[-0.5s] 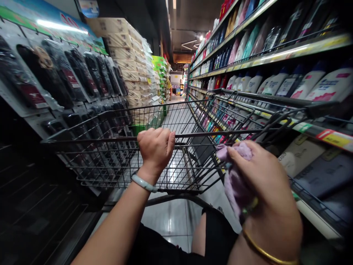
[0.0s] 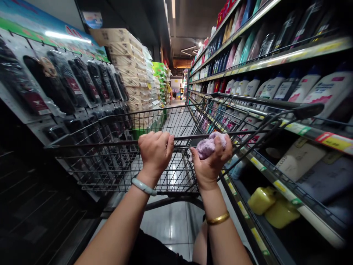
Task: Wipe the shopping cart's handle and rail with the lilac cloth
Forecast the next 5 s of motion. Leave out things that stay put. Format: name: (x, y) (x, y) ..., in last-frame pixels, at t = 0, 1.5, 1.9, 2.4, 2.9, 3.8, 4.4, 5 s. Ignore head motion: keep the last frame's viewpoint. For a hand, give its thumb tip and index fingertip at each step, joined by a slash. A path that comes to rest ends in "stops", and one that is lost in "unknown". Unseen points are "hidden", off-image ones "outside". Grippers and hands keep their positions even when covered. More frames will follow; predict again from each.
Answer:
lilac cloth: (210, 146) (162, 173) (156, 171) (164, 157) (153, 158) (152, 171) (169, 176) (182, 170)
left hand: (174, 136)/(168, 144) (153, 158)/(149, 150) (147, 161)/(145, 156) (144, 161)/(139, 154) (140, 160)/(143, 156) (137, 159)/(141, 155) (152, 164)/(155, 160) (154, 162)/(158, 162)
right hand: (193, 147)/(215, 136) (167, 171)/(162, 158) (161, 168)/(156, 161) (159, 162)/(155, 155) (156, 162)/(151, 153) (148, 180)/(147, 176) (161, 184)/(162, 182) (178, 180)/(177, 178)

